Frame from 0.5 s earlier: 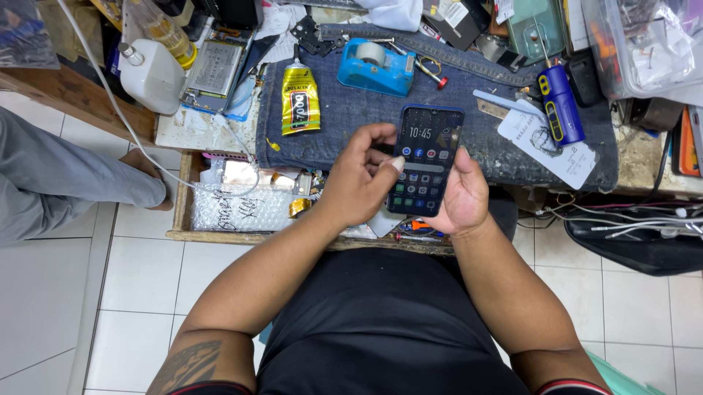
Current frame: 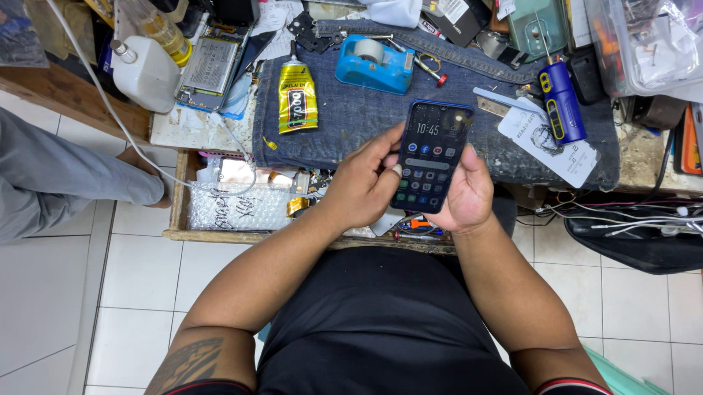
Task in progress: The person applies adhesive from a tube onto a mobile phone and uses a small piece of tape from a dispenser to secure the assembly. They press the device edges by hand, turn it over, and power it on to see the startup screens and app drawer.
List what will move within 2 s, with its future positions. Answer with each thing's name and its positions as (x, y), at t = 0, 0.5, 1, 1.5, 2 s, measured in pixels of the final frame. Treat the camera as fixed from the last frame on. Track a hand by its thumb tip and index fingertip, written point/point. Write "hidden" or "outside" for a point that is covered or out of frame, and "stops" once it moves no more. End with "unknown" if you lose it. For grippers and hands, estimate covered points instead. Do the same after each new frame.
blue smartphone: (431, 157) (430, 157) (436, 151) (449, 114) (436, 90)
left hand: (399, 168)/(404, 120) (409, 162)/(410, 127) (401, 156)/(408, 113) (409, 123)/(420, 79) (398, 95)/(405, 54)
right hand: (472, 145)/(410, 137) (472, 147)/(415, 135) (472, 146)/(421, 131) (487, 108)/(429, 97) (471, 88)/(412, 83)

